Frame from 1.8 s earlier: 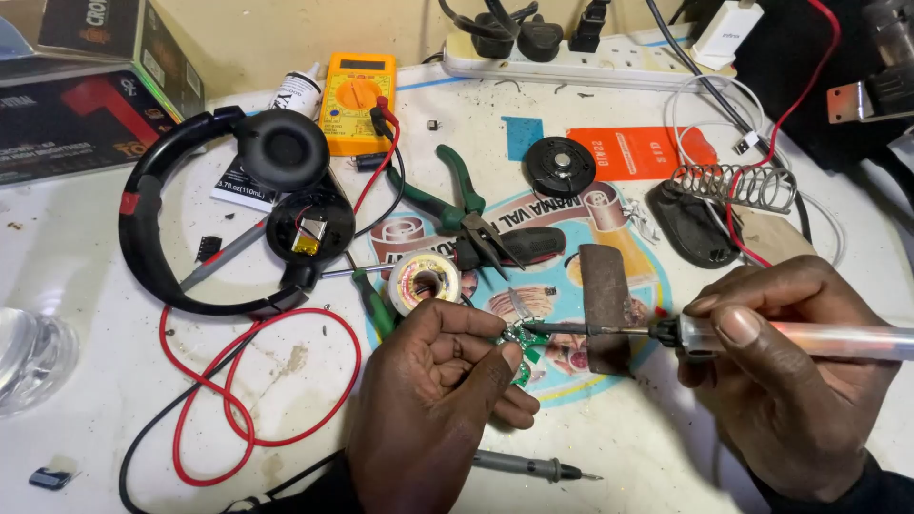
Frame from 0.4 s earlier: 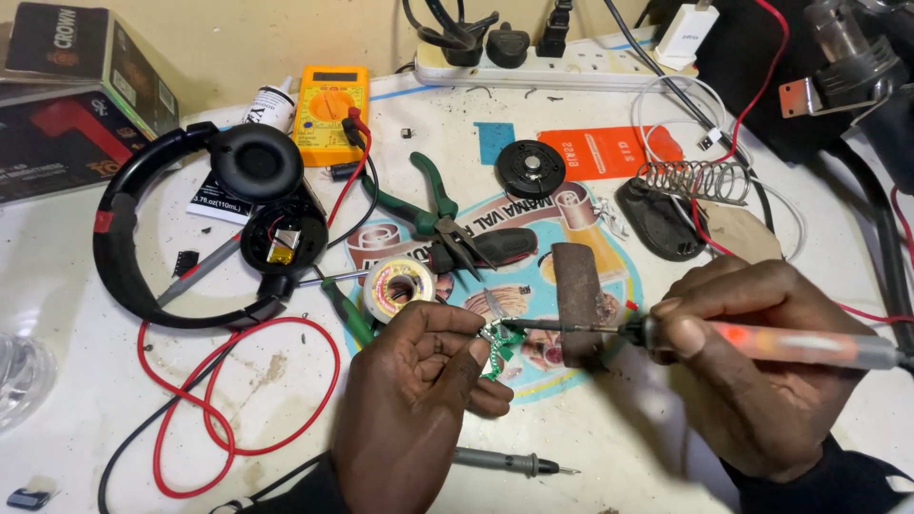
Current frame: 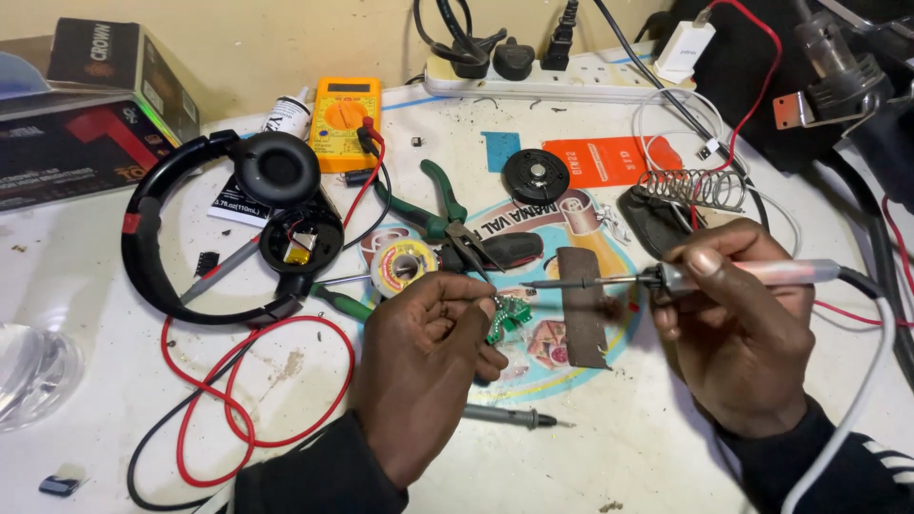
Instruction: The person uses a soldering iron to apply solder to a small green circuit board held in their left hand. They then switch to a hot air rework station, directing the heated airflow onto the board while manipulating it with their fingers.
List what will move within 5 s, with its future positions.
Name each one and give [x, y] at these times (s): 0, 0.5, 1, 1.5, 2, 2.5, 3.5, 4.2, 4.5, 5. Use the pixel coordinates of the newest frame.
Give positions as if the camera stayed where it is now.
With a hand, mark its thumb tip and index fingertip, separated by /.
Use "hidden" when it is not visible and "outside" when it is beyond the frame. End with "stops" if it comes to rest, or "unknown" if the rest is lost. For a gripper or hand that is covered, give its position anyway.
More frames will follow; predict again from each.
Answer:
small green circuit board: [507, 316] [504, 332] [512, 335] [507, 328] stops
soldering iron with translucent handle: [700, 277] [682, 293] [711, 337] [700, 383] [684, 384] [678, 384] [683, 384] [675, 386] stops
left hand: [485, 301]/[498, 298] [491, 308]/[501, 311] [512, 344]/[508, 314] [515, 341]/[503, 315] [512, 341]/[494, 316] stops
right hand: [701, 257]/[696, 265] [643, 286]/[658, 286] [665, 330]/[694, 311] [642, 373]/[659, 340] [624, 381]/[648, 349] [617, 381]/[638, 345] [624, 378]/[647, 345] [612, 375]/[635, 357] [614, 377]/[636, 348] [608, 375]/[629, 357]

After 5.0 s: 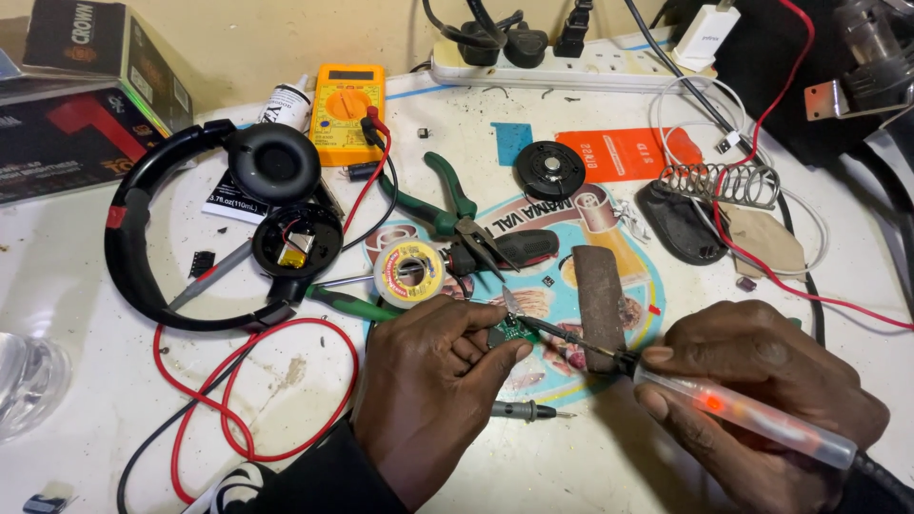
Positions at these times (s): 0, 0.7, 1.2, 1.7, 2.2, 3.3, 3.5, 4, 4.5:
soldering iron with translucent handle: [704, 398] [719, 397] [709, 399] [722, 397] [712, 402] [710, 408] [710, 408] [714, 420] [699, 419]
right hand: [633, 386]/[656, 367] [651, 385]/[671, 347] [638, 383]/[663, 353] [655, 389]/[676, 352] [640, 382]/[668, 359] [639, 386]/[668, 366] [638, 386]/[665, 366] [643, 385]/[677, 364] [629, 382]/[655, 370]

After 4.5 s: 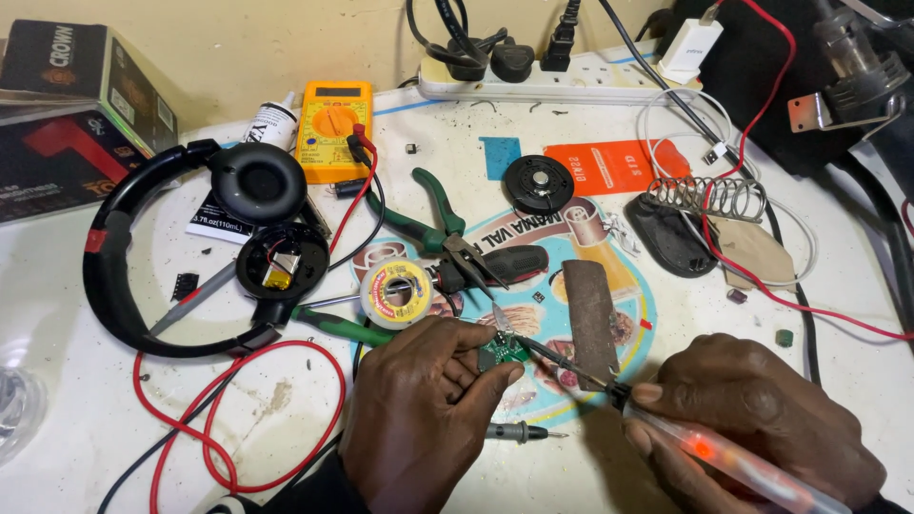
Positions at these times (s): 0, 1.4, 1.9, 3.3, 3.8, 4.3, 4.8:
small green circuit board: [503, 351] [503, 349] [501, 349] [502, 348] [503, 347] [521, 332] [521, 342]
soldering iron with translucent handle: [691, 443] [681, 450] [672, 457] [683, 453] [712, 449] [659, 298] [636, 289]
left hand: [517, 368]/[494, 339] [516, 363]/[491, 335] [516, 362]/[491, 337] [516, 362]/[490, 334] [513, 359]/[490, 335] [507, 335]/[504, 309] [524, 362]/[514, 321]
right hand: [620, 404]/[645, 392] [614, 417]/[630, 398] [613, 435]/[619, 401] [614, 423]/[629, 400] [645, 408]/[676, 390] [587, 343]/[607, 257] [557, 363]/[584, 257]

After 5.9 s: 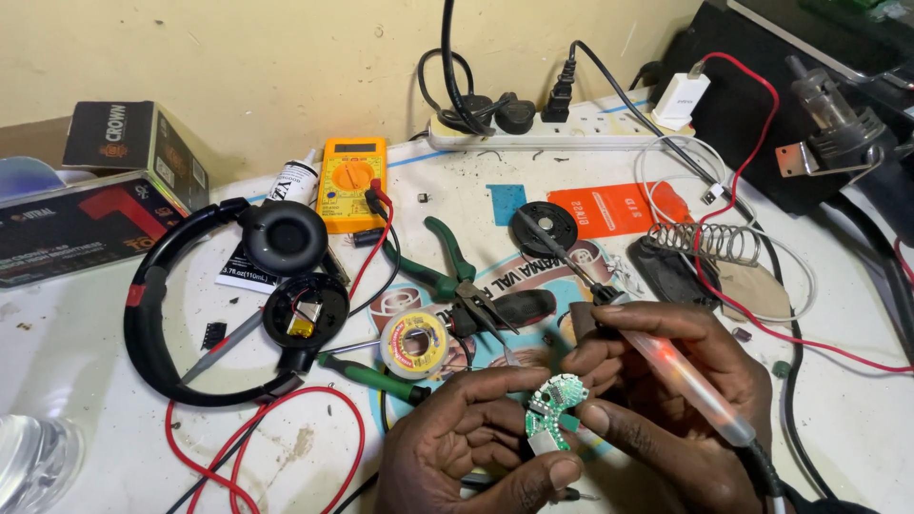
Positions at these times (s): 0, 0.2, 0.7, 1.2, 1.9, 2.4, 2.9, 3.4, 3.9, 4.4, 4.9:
small green circuit board: [553, 410] [554, 410] [553, 410] [552, 415] [544, 409] [537, 406] [528, 405] [535, 387] [501, 358] [523, 353] [528, 357]
soldering iron with translucent handle: [648, 346] [648, 346] [648, 347] [644, 351] [638, 367] outside [873, 291] [810, 279] stops
clear plastic bottle with white cap: [30, 460] [30, 460] [30, 460] [30, 460] [30, 460] [30, 460] [30, 460] [30, 460] [30, 460] [30, 460] [20, 386]
left hand: [573, 471]/[547, 380] [573, 473]/[548, 383] [572, 463]/[541, 385] [570, 470]/[545, 395] [545, 418]/[541, 373] [531, 417]/[546, 355] [526, 423]/[534, 350] [532, 393]/[539, 348] [495, 364]/[500, 318] [515, 366]/[526, 311] [518, 371]/[526, 325]
right hand: [586, 413]/[605, 315] [589, 414]/[602, 315] [584, 418]/[607, 318] [583, 421]/[594, 330] [569, 416]/[584, 339] outside [854, 271]/[860, 268] outside unknown

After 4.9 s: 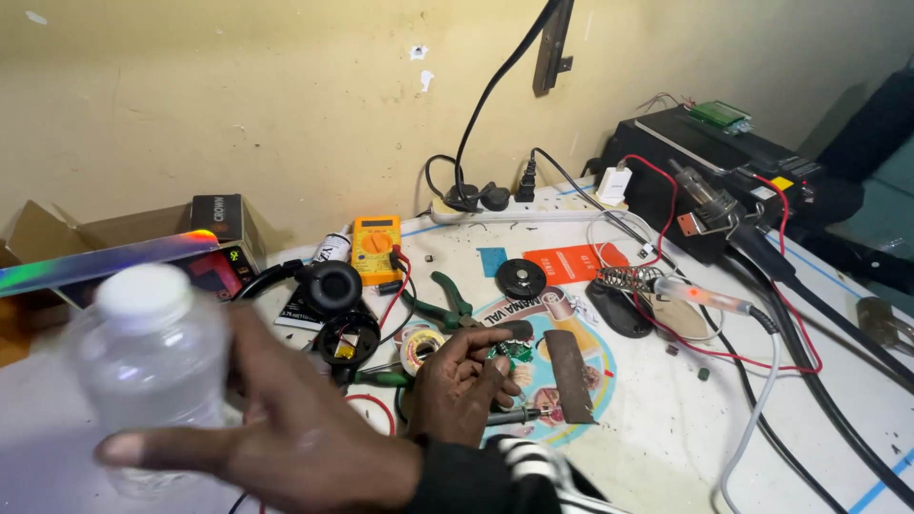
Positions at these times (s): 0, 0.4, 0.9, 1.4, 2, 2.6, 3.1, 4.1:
small green circuit board: [511, 353] [512, 366] [510, 368] [511, 372] [509, 366] [509, 359] stops
clear plastic bottle with white cap: [154, 383] [657, 325] [649, 390] [631, 384] [633, 391] [511, 208] [473, 215] [39, 425]
left hand: [504, 361]/[508, 332] [503, 365]/[518, 341] [501, 363]/[513, 351] [503, 366]/[515, 353] [502, 362]/[514, 348] [508, 365]/[517, 340] [502, 355]/[510, 334] [499, 352]/[506, 341]
right hand: [134, 443]/[171, 333] [629, 391]/[647, 303] [661, 434]/[648, 344] [638, 424]/[634, 333] [642, 431]/[636, 345] [483, 235]/[511, 183] [453, 223]/[482, 195] [46, 493]/[88, 369]

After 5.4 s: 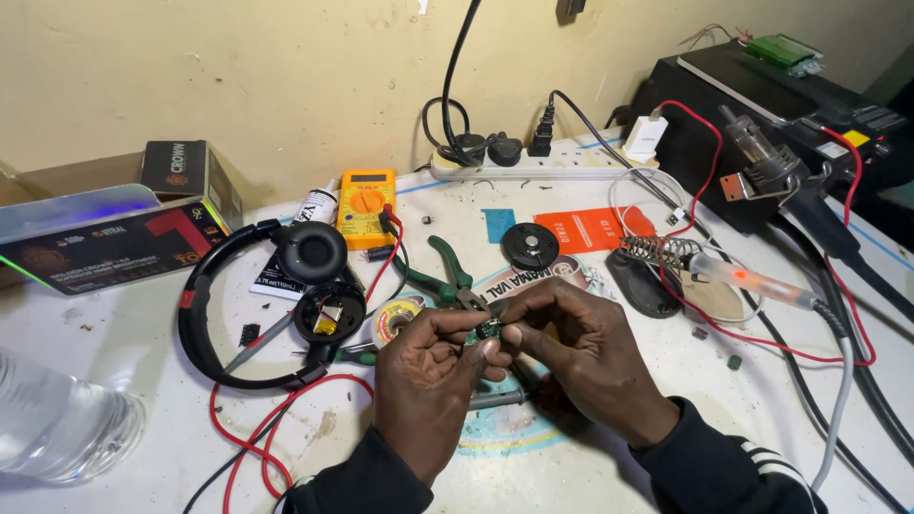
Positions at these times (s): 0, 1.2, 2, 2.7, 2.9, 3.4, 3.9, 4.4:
left hand: [493, 342]/[486, 321] [493, 347]/[482, 330] [488, 342]/[482, 324] [489, 343]/[482, 321] [487, 341]/[478, 314] [502, 360]/[484, 313] [497, 356]/[484, 311] [504, 359]/[484, 304]

